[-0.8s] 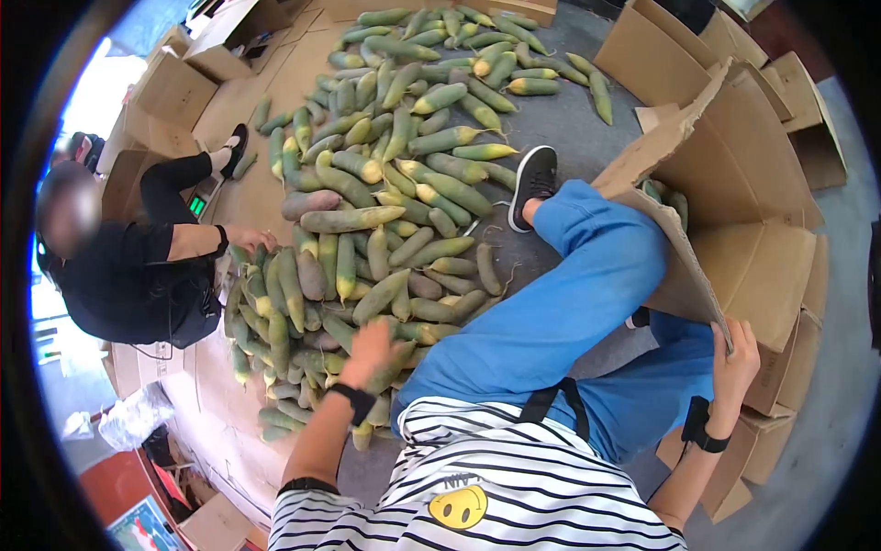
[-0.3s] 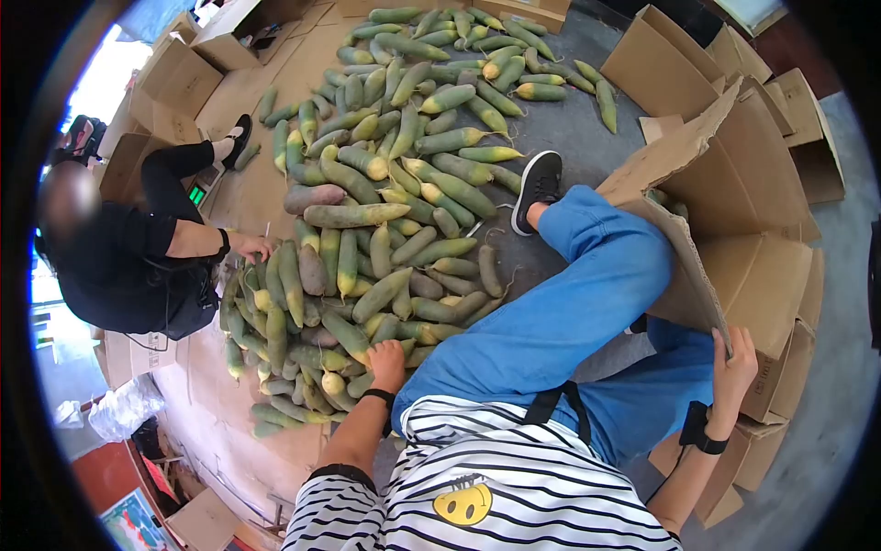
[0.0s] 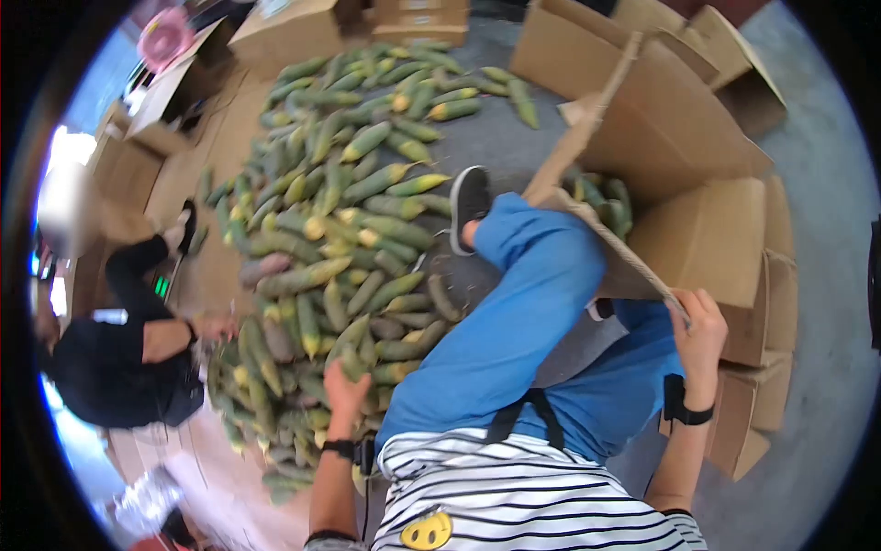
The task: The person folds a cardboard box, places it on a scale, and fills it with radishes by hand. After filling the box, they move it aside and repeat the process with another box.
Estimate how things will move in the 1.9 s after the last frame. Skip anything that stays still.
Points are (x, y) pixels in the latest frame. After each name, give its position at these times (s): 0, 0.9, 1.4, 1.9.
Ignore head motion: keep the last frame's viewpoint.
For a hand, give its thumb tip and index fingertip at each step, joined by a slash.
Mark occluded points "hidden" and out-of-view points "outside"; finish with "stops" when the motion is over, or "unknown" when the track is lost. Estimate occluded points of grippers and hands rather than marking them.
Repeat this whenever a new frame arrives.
green radish: (350, 337) (350, 337) (355, 336) (492, 246)
left hand: (366, 376)/(342, 360) (334, 321)/(321, 309) (359, 363)/(339, 347) (464, 283)/(453, 222)

